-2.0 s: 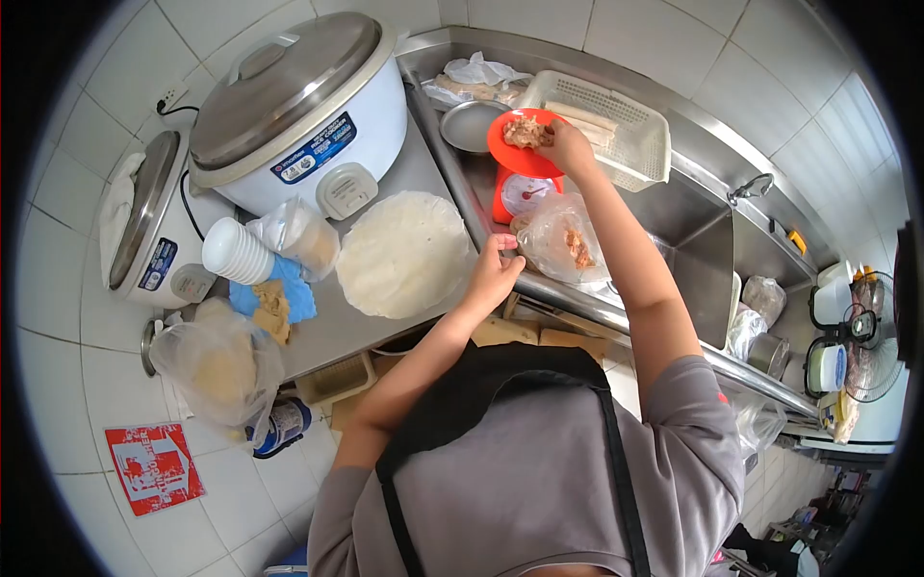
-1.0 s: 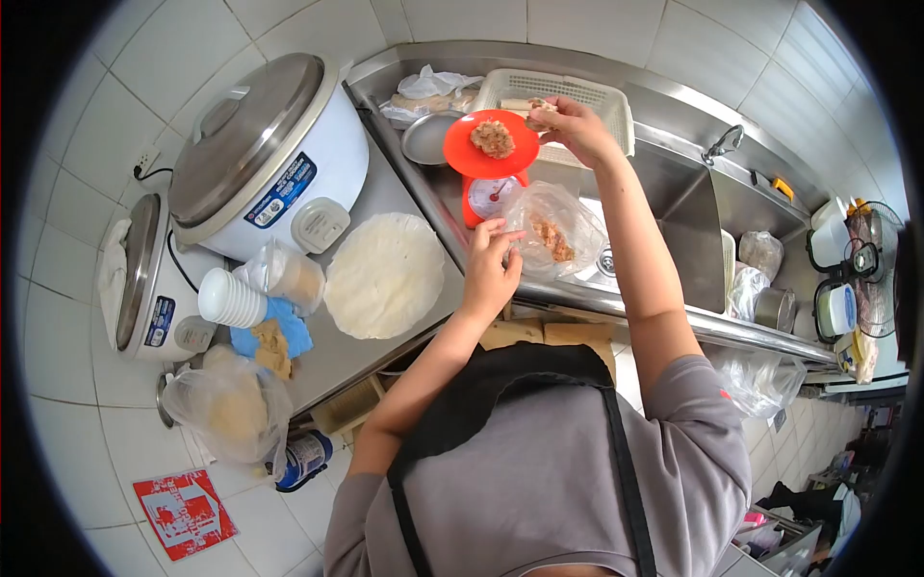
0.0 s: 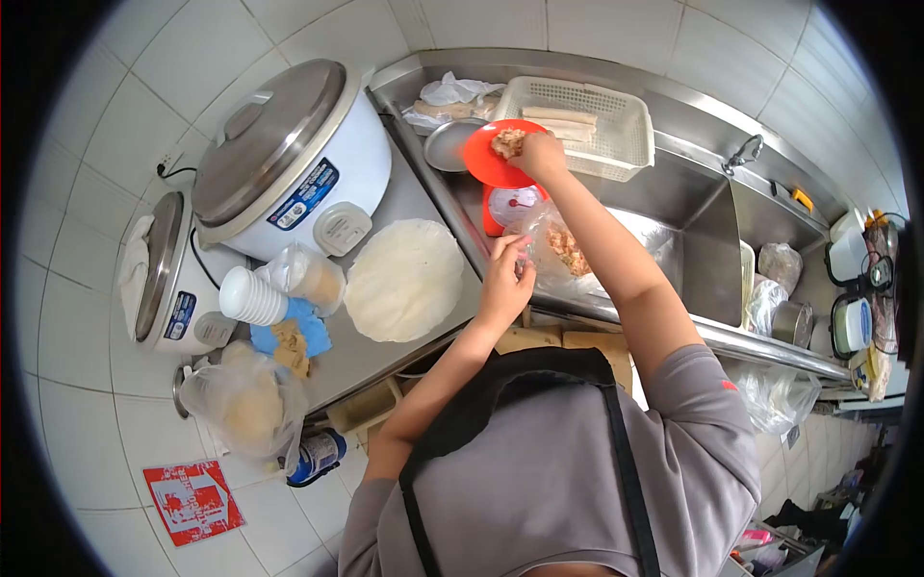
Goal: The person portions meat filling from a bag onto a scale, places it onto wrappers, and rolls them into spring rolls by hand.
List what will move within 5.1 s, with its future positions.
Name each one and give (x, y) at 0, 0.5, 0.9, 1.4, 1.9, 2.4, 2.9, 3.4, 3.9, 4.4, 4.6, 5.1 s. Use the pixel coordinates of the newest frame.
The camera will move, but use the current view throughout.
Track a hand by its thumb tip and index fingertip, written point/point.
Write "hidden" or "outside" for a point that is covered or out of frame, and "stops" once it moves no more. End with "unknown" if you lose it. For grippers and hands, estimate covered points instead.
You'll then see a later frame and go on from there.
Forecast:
left hand: (529, 264)/(531, 239) (526, 261)/(524, 235) (526, 257)/(526, 229) (527, 259)/(526, 234) (530, 260)/(529, 235) (531, 261)/(531, 234) (536, 249)/(539, 227) (536, 244)/(539, 222) (528, 246)/(526, 223) (528, 248)/(528, 226) (527, 249)/(527, 228) (531, 264)/(532, 231)
right hand: (510, 158)/(528, 150) (529, 145)/(527, 129) (517, 142)/(517, 132) (520, 122)/(521, 120) (520, 132)/(520, 128) (508, 110)/(510, 109) (586, 224)/(581, 219) (568, 244)/(565, 242) (554, 244)/(550, 241) (568, 236)/(561, 225) (573, 236)/(566, 222) (570, 218)/(567, 210)

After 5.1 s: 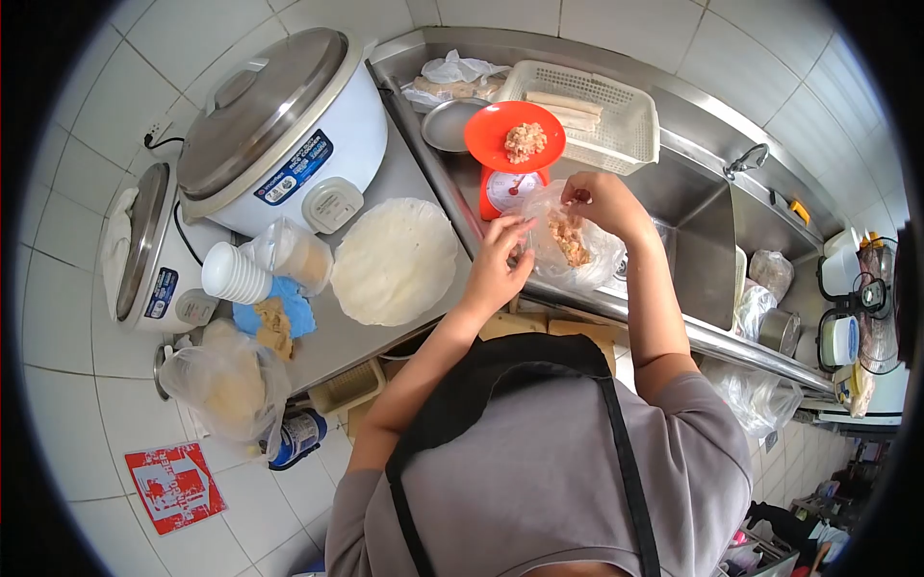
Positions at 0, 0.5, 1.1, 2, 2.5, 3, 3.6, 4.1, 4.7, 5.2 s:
portion of minced meat filling: (525, 141) (525, 141) (525, 141) (524, 143) (526, 141) (526, 141) (507, 146) (382, 247) (381, 257) (373, 267)
left hand: (531, 253)/(535, 220) (510, 246)/(513, 216) (514, 244)/(513, 217) (559, 229)/(555, 215) (389, 257)/(382, 243) (363, 291)/(359, 278) (337, 319)/(332, 309) (351, 302)/(346, 291) (393, 270)/(380, 242) (381, 279)/(373, 260)
right hand: (574, 209)/(571, 200) (574, 211)/(572, 202) (569, 212)/(567, 198) (525, 131)/(516, 125) (517, 101)/(512, 95) (526, 104)/(527, 100) (510, 158)/(506, 145) (400, 247)/(373, 253) (399, 266)/(391, 244) (393, 262)/(384, 251)

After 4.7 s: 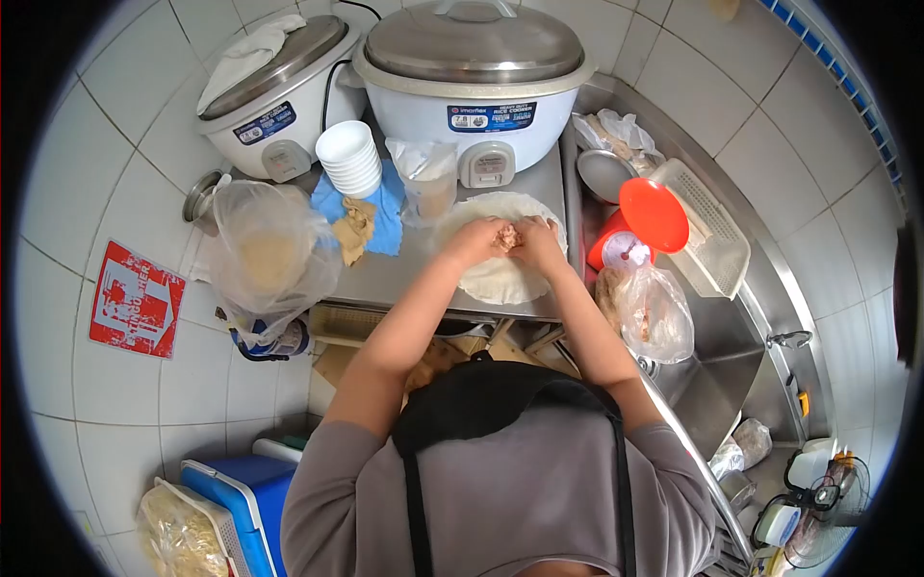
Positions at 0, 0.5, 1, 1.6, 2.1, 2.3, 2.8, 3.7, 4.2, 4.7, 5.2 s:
portion of minced meat filling: (508, 237) (500, 240) (483, 242) (472, 241) (489, 238) (496, 240) (513, 239) (532, 241) (522, 242) (514, 241) (492, 238)
left hand: (504, 254)/(509, 224) (492, 254)/(496, 234) (479, 251)/(481, 232) (466, 245)/(466, 236) (488, 246)/(487, 233) (492, 243)/(491, 240) (510, 245)/(511, 236) (534, 255)/(536, 236) (512, 254)/(514, 239) (503, 254)/(506, 236) (488, 251)/(486, 233)
right hand: (508, 253)/(513, 232) (508, 247)/(507, 234) (489, 250)/(489, 229) (480, 255)/(483, 244) (489, 248)/(495, 238) (495, 245)/(501, 240) (511, 255)/(516, 235) (535, 255)/(538, 239) (532, 248)/(534, 235) (523, 252)/(526, 238) (501, 250)/(505, 240)

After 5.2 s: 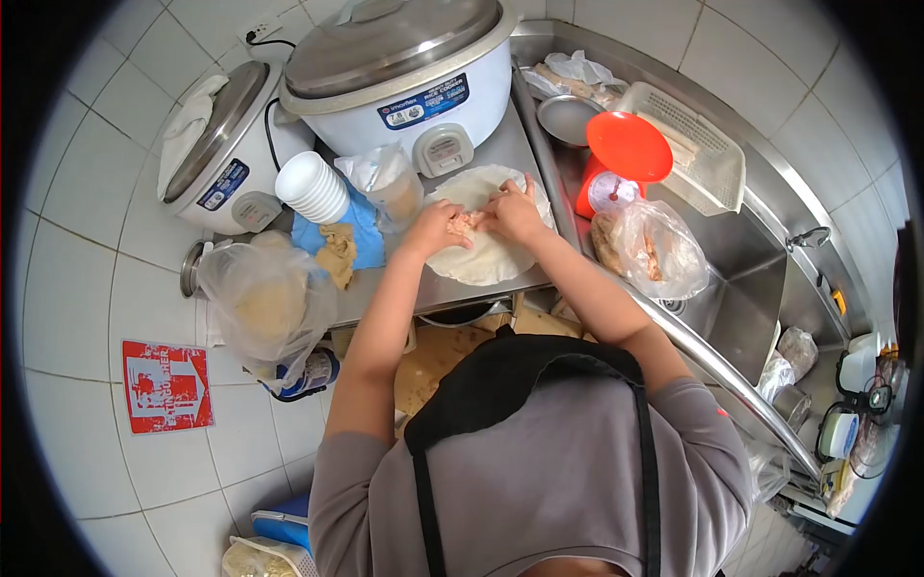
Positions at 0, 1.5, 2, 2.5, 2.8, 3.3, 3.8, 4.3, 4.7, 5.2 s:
portion of minced meat filling: (468, 221) (499, 218) (506, 211) (503, 214) (485, 218) (462, 223) (475, 220) (482, 233) hidden hidden
left hand: (469, 235)/(462, 217) (498, 228)/(501, 211) (512, 216)/(512, 202) (508, 229)/(508, 209) (472, 228)/(469, 202) (437, 237)/(438, 225) (483, 281)/(477, 270) (471, 274)/(463, 270) (452, 219)/(442, 218) (456, 180)/(462, 200)
right hand: (482, 229)/(484, 217) (514, 229)/(508, 208) (522, 216)/(520, 204) (515, 222)/(513, 206) (508, 215)/(508, 206) (480, 225)/(481, 207) (528, 233)/(523, 201) (543, 245)/(531, 239) (519, 194)/(510, 189) (455, 254)/(460, 243)

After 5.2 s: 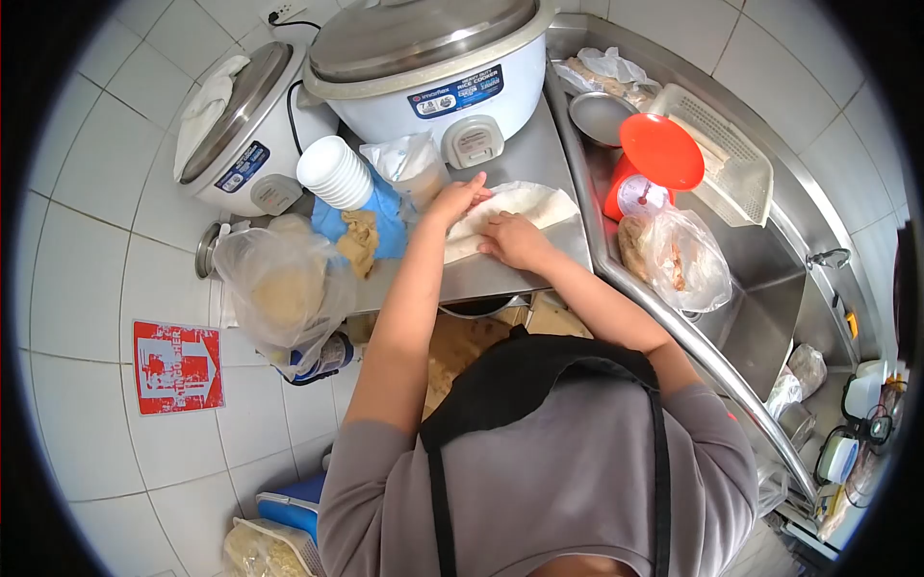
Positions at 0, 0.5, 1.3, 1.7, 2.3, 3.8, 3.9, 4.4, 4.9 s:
round white spring roll wrapper: (507, 213) (504, 218) (513, 226) (520, 224) (512, 233) (505, 221) stops
left hand: (485, 173)/(489, 193) (485, 173)/(499, 195) (502, 205)/(505, 197) (503, 206)/(501, 192) (509, 263)/(503, 243) (492, 235)/(492, 221) (485, 236)/(484, 219) (460, 257)/(453, 238) (460, 257)/(449, 239)
right hand: (481, 249)/(486, 238) (470, 277)/(465, 263) (529, 249)/(526, 233) (560, 242)/(554, 227) (537, 251)/(527, 234) (506, 232)/(500, 222) (506, 227)/(498, 218) (556, 118)/(584, 125) (526, 156)/(554, 161)

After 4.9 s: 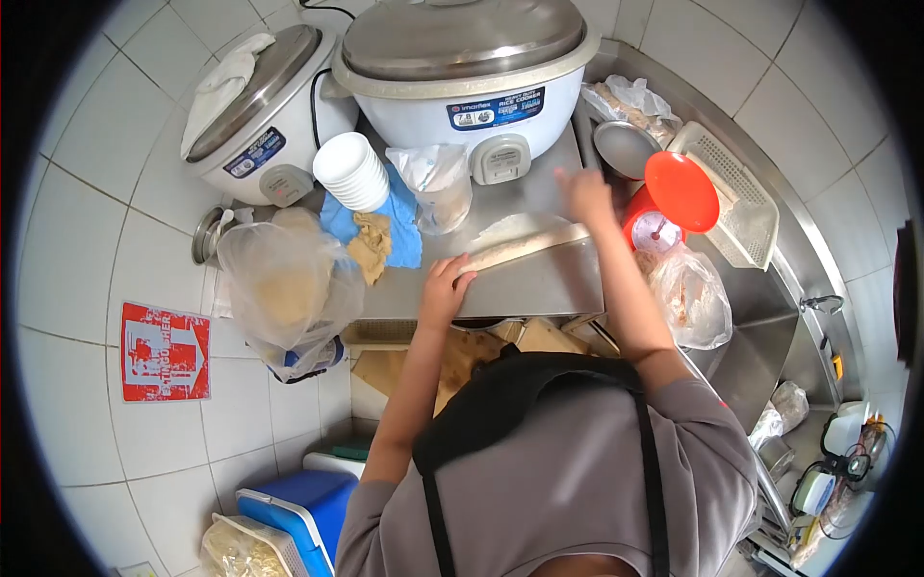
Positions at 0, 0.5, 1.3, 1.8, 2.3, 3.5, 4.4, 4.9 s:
round white spring roll wrapper: (520, 245) (525, 244) (521, 247) (534, 274) (528, 262) (572, 225) (580, 306) (571, 303)
left hand: (475, 275)/(467, 256) (476, 276)/(466, 258) (520, 274)/(517, 252) (525, 286)/(524, 263) (532, 274)/(531, 256) (590, 199)/(582, 182) (619, 297)/(599, 296) (619, 266)/(610, 260)
right hand: (550, 180)/(575, 187) (464, 260)/(488, 228) (548, 249)/(547, 230) (557, 276)/(554, 263) (538, 258)/(536, 252) (588, 241)/(591, 208) (621, 283)/(595, 281) (594, 256)/(593, 249)

